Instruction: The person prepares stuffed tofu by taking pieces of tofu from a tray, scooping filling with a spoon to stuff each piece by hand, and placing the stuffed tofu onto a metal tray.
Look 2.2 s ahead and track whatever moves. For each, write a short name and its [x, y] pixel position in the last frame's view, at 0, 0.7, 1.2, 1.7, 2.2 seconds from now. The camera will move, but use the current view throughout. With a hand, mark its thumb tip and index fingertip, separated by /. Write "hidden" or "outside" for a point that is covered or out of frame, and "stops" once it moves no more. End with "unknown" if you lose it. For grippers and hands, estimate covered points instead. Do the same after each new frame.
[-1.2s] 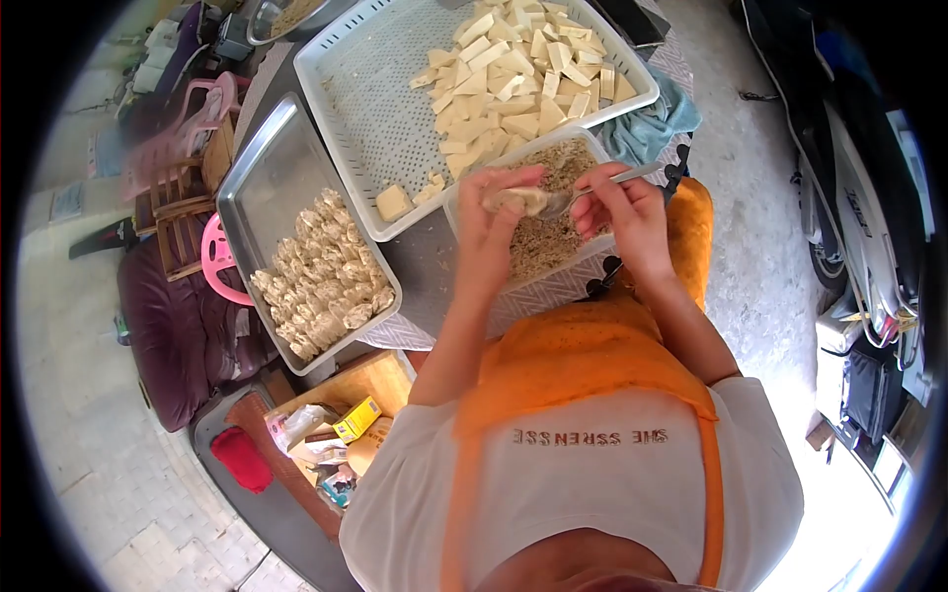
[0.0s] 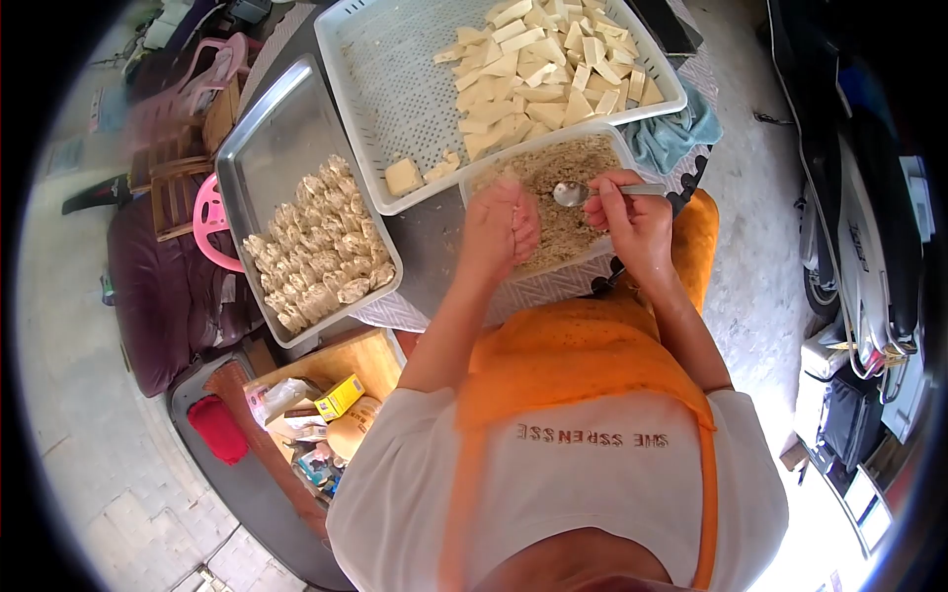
metal spoon: [607, 191] [606, 202] [626, 183] [612, 189] [608, 195]
piece of tofu with filling: [508, 181] [537, 204] [538, 199] [524, 184] [323, 175]
left hand: [509, 175]/[519, 219] [513, 166]/[531, 172] [543, 186]/[554, 172] [518, 188]/[534, 207] [309, 160]/[318, 158]
right hand: [604, 187]/[595, 188] [598, 195]/[585, 201] [628, 176]/[614, 179] [609, 184]/[600, 185] [606, 187]/[597, 191]

